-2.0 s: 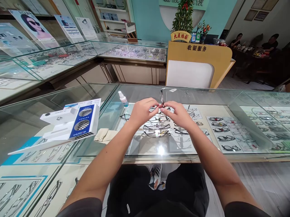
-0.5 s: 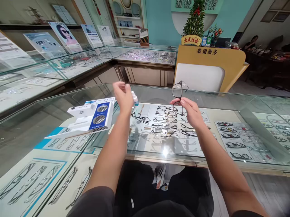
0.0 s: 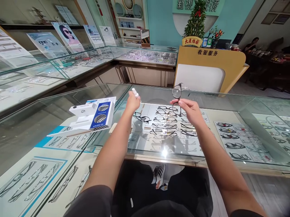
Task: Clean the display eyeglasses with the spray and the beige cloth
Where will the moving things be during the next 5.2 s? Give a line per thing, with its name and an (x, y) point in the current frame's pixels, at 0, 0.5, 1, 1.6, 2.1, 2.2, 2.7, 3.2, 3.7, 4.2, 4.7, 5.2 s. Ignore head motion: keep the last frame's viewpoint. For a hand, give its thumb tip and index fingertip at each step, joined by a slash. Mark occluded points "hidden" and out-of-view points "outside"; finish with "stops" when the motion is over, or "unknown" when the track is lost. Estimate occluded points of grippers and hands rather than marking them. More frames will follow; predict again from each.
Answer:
black round-rimmed eyeglasses: (178, 100) (178, 98) (171, 103) (173, 102) (177, 98) (177, 98) (179, 98) (178, 98) (177, 99) (177, 100) (177, 99) (174, 101)
small white spray bottle: (136, 96) (148, 99) (158, 105) (160, 106) (163, 108) (159, 102) (139, 97) stops
beige cleaning cloth: (118, 129) (118, 129) (118, 129) (118, 129) (118, 129) (118, 129) (118, 129) (118, 129) (120, 132) (122, 134) (115, 128) (142, 109)
left hand: (141, 99)/(137, 94) (138, 83)/(149, 104) (160, 94)/(160, 110) (163, 96)/(161, 111) (167, 101)/(162, 113) (163, 98)/(161, 107) (141, 99)/(140, 97) (140, 102)/(139, 98) (121, 123)/(122, 121) (116, 129)/(116, 131) (106, 119)/(109, 119) (136, 102)/(138, 101)
right hand: (178, 101)/(172, 104) (178, 100)/(171, 103) (172, 104)/(166, 109) (174, 102)/(167, 107) (178, 98)/(171, 102) (179, 98)/(171, 101) (180, 98)/(173, 100) (180, 98)/(173, 100) (179, 99)/(173, 101) (179, 100)/(172, 102) (179, 100)/(172, 102) (177, 101)/(169, 105)

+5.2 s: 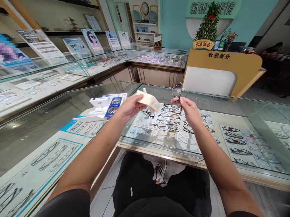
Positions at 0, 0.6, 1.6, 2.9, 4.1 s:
black round-rimmed eyeglasses: (178, 97) (179, 98) (172, 100) (170, 102) (171, 100)
beige cleaning cloth: (149, 101) (175, 89) stops
left hand: (144, 96)/(146, 96) (171, 89)/(171, 89) (175, 94)/(174, 99) (171, 92)/(169, 98) (176, 99)/(172, 96)
right hand: (180, 98)/(173, 101) (179, 97)/(173, 102) (174, 101)/(170, 106) (172, 103)/(168, 109) (174, 102)/(170, 106)

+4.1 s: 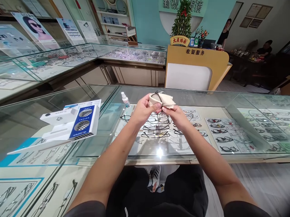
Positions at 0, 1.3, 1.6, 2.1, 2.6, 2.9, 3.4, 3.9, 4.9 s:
black round-rimmed eyeglasses: (157, 105) (172, 96) (168, 98) (167, 98) (168, 98) (168, 98) (168, 99) stops
beige cleaning cloth: (161, 101) (160, 100) (164, 107) (164, 109) stops
left hand: (163, 105)/(158, 101) (157, 96)/(162, 96) (163, 101)/(170, 100) (165, 103)/(168, 110) (170, 111)/(169, 105) (170, 111)/(169, 104) (167, 108)/(169, 108) (165, 106)/(168, 108) (164, 102)/(167, 104)
right hand: (161, 108)/(157, 112) (174, 98)/(167, 100) (171, 99)/(163, 102) (169, 100)/(162, 101) (169, 100)/(162, 102) (169, 100)/(163, 101) (169, 100)/(162, 102) (169, 101)/(163, 102) (167, 103)/(166, 105)

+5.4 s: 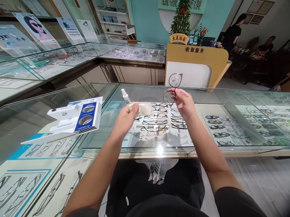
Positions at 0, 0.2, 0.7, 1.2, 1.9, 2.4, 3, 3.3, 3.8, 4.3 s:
black round-rimmed eyeglasses: (173, 89) (173, 89) (171, 92) (170, 96) (166, 100) (159, 89) stops
beige cleaning cloth: (141, 109) (118, 121) (112, 134) (107, 132) stops
left hand: (138, 103)/(141, 110) (121, 113)/(122, 116) (112, 122)/(106, 116) (163, 102)/(159, 80) (163, 103)/(156, 89) (154, 94)/(144, 85) (155, 94)/(142, 85) stops
right hand: (175, 90)/(173, 92) (176, 89)/(173, 93) (173, 92)/(172, 95) (172, 94)/(171, 99) (169, 97)/(168, 101) (164, 98)/(174, 87) (167, 97)/(172, 88) stops

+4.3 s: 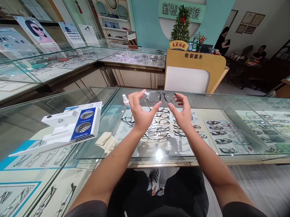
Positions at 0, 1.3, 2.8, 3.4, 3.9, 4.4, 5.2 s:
black round-rimmed eyeglasses: (162, 97) (162, 96) (164, 96) (162, 96) (164, 97) (163, 98) (166, 106)
left hand: (161, 103)/(145, 91) (161, 102)/(146, 91) (162, 103)/(148, 89) (160, 102)/(146, 88) (161, 104)/(148, 88) (161, 103)/(150, 88) (165, 111)/(163, 94)
right hand: (169, 104)/(175, 95) (169, 104)/(176, 94) (170, 103)/(179, 92) (176, 104)/(180, 92) (181, 98)/(177, 93) (180, 99)/(174, 96) (170, 107)/(168, 110)

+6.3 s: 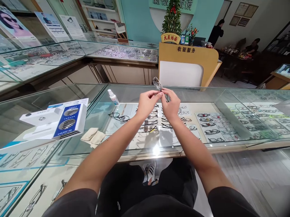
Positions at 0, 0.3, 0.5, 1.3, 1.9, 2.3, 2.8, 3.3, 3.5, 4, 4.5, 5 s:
black round-rimmed eyeglasses: (160, 89) (170, 83) (173, 97) (171, 104) (168, 104) (168, 104) (168, 104) (168, 104) (168, 104) (168, 104) (168, 104) hidden
dark eyeglasses with yellow tips: (146, 130) (146, 130) (146, 130) (146, 130) (146, 130) (146, 130) (147, 130) (147, 106) (150, 98) (148, 98) (146, 98) (149, 98)
left hand: (164, 93)/(163, 95) (171, 87)/(169, 88) (170, 100)/(170, 99) (169, 104)/(169, 101) (139, 106)/(137, 108) (146, 127)/(144, 128) (145, 130)/(144, 131) (146, 107)/(144, 108) (148, 98)/(146, 99) (147, 100)/(147, 101) (144, 98)/(144, 99) (147, 100)/(147, 101)
right hand: (162, 93)/(159, 93) (171, 88)/(170, 86) (189, 82)/(185, 92) (188, 82)/(189, 93) (228, 79)/(212, 89) (215, 78)/(205, 91) (217, 78)/(203, 89) (168, 87)/(170, 96) (149, 101)/(152, 103) (150, 100)/(153, 104) (167, 91)/(166, 89) (153, 103)/(147, 98)

